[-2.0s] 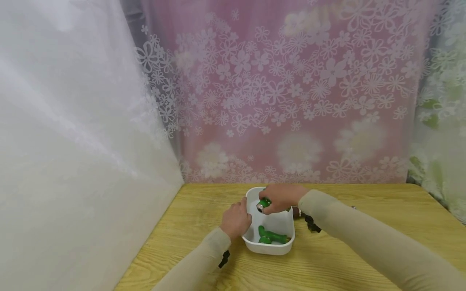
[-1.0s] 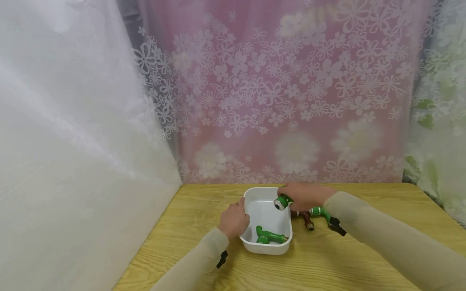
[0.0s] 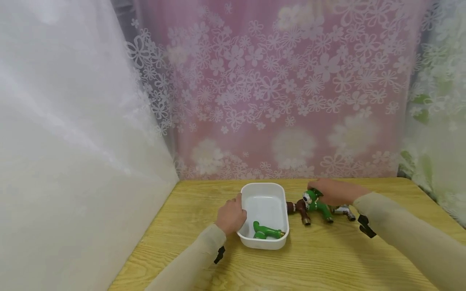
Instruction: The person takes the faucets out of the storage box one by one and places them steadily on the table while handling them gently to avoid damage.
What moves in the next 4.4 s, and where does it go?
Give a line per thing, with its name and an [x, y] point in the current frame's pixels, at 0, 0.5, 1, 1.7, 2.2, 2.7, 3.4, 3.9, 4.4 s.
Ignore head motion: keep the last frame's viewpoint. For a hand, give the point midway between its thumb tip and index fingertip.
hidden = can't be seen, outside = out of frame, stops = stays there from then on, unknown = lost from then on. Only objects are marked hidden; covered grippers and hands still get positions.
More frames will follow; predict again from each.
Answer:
green faucet: [314, 195] [331, 196] [341, 197] [355, 200] [359, 202] [361, 207] [359, 207] [362, 206] [365, 206]
right hand: [316, 197] [332, 199] [342, 200] [358, 202] [363, 204] stops

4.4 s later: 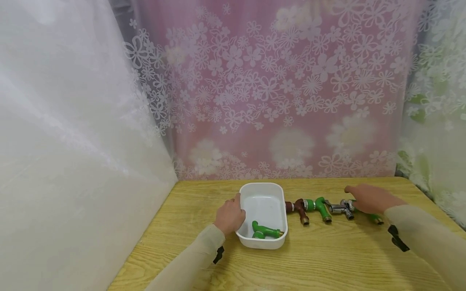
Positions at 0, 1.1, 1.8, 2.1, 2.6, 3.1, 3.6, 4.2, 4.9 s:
green faucet: [264, 231] [264, 231] [264, 231] [264, 231] [264, 231] [263, 232] [263, 233] [261, 231] [262, 213]
right hand: [351, 199] [294, 201] [274, 212] [266, 218] [262, 225] [264, 233] [265, 235] [264, 231] [266, 215]

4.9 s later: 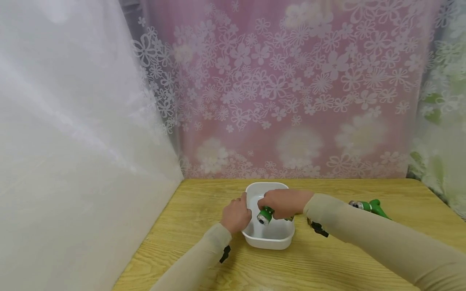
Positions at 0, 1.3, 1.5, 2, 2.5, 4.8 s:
green faucet: [269, 213] [322, 197] [331, 196] [353, 195] [372, 195] hidden
right hand: [273, 216] [324, 202] [332, 198] [354, 196] [373, 196] unknown

